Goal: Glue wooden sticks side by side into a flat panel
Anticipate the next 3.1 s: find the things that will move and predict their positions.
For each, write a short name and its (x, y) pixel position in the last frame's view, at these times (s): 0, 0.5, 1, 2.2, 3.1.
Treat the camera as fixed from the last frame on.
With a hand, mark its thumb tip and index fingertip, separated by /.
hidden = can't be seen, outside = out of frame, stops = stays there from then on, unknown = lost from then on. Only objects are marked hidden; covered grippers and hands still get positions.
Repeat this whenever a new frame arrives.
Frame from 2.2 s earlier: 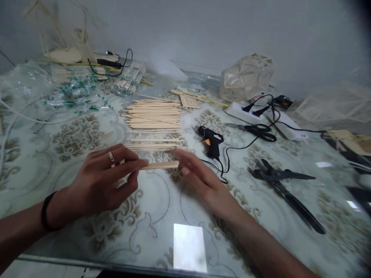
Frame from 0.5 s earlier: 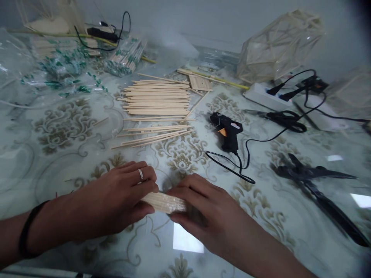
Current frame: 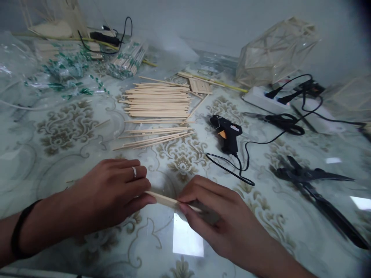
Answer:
flat panel of glued wooden sticks: (162, 199) (164, 203) (164, 205) (163, 205) (154, 209)
left hand: (154, 197)/(145, 197) (151, 200)/(145, 209) (154, 203)/(143, 214) (151, 202)/(147, 212) (131, 154)/(129, 157)
right hand: (180, 203)/(180, 210) (178, 207)/(158, 202) (177, 206)/(158, 208) (179, 207)/(167, 222) (180, 195)/(171, 197)

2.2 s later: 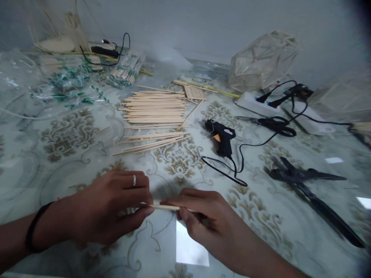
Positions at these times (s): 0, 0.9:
flat panel of glued wooden sticks: (161, 207) (152, 212)
left hand: (149, 205)/(146, 214) (131, 159)/(128, 162)
right hand: (176, 208)/(165, 224) (177, 197)/(169, 199)

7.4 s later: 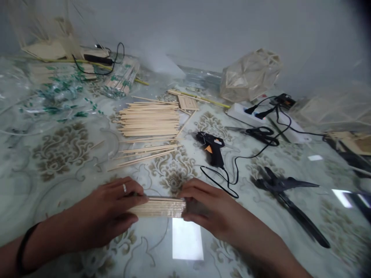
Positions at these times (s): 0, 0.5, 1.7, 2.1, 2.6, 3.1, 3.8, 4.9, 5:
left hand: (132, 209)/(148, 205) (132, 209)/(146, 204) (130, 199)/(130, 202) (131, 199)/(135, 206) (131, 201)/(138, 205) (131, 201)/(132, 207) (131, 200)/(138, 203) (132, 207)/(134, 210) (131, 208)/(135, 208)
right hand: (184, 215)/(179, 204) (185, 210)/(182, 202) (186, 201)/(186, 204) (187, 204)/(181, 204) (188, 204)/(181, 207) (186, 204)/(180, 208) (187, 203)/(182, 206) (188, 204)/(179, 205) (189, 203)/(180, 203)

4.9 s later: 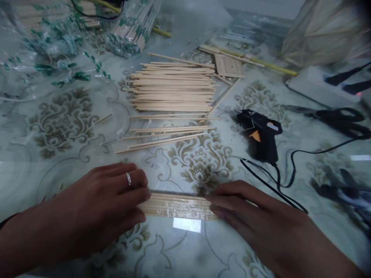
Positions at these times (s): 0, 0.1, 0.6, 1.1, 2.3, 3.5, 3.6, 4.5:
left hand: (143, 203)/(146, 204) (143, 203)/(147, 202) (141, 200)/(150, 198) (139, 198)/(152, 197) (138, 198)/(146, 206) unknown
right hand: (219, 205)/(204, 204) (219, 204)/(206, 202) (219, 204)/(204, 201) (213, 218)/(197, 210) (219, 214)/(199, 209) (226, 219)/(206, 220) (229, 221)/(204, 222) (230, 224)/(197, 219)

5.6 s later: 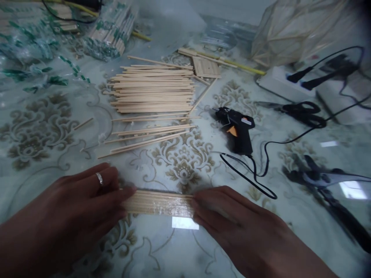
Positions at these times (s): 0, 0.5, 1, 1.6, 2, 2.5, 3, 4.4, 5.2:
flat panel of glued wooden sticks: (151, 204) (150, 203) (149, 204) (157, 208) (160, 208) (164, 206) (155, 208) (159, 206) (152, 204)
thin wooden stick: (152, 193) (152, 192) (151, 193) (159, 196) (162, 195) (165, 195) hidden (159, 194) (152, 193)
black hot glue gun: (238, 128) (238, 128) (238, 128) (238, 128) (238, 128) (238, 128) (238, 128) (254, 182) (249, 184)
right hand: (211, 216)/(188, 217) (214, 216)/(194, 226) (212, 222)/(199, 233) (192, 211)/(192, 222) (194, 212)/(188, 213) (199, 212)/(191, 203) (268, 131)/(257, 143) (222, 193)/(211, 199) (215, 194)/(208, 199)

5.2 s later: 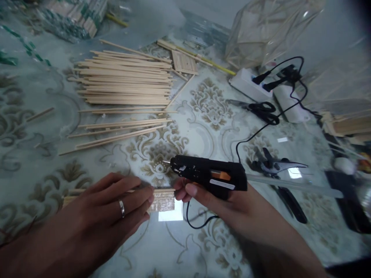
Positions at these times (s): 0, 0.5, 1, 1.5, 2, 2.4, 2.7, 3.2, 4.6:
black hot glue gun: (212, 175) (211, 178) (198, 176) (222, 179) (212, 184) (212, 185) (212, 185) (221, 185) (200, 193)
left hand: (139, 213)/(154, 215) (141, 211)/(150, 211) (140, 211)/(152, 214) (140, 213)/(151, 215) (145, 208)/(156, 210) (135, 206)/(159, 211) (143, 208)/(160, 211) (143, 205)/(161, 208) (146, 208)/(160, 207)
right hand: (184, 186)/(179, 192) (183, 187)/(178, 191) (187, 190)/(189, 196) (193, 183)/(186, 177) (183, 194)/(178, 191) (184, 197)/(179, 191) (181, 196)/(178, 190) (188, 190)/(207, 203) (180, 198)/(179, 194)

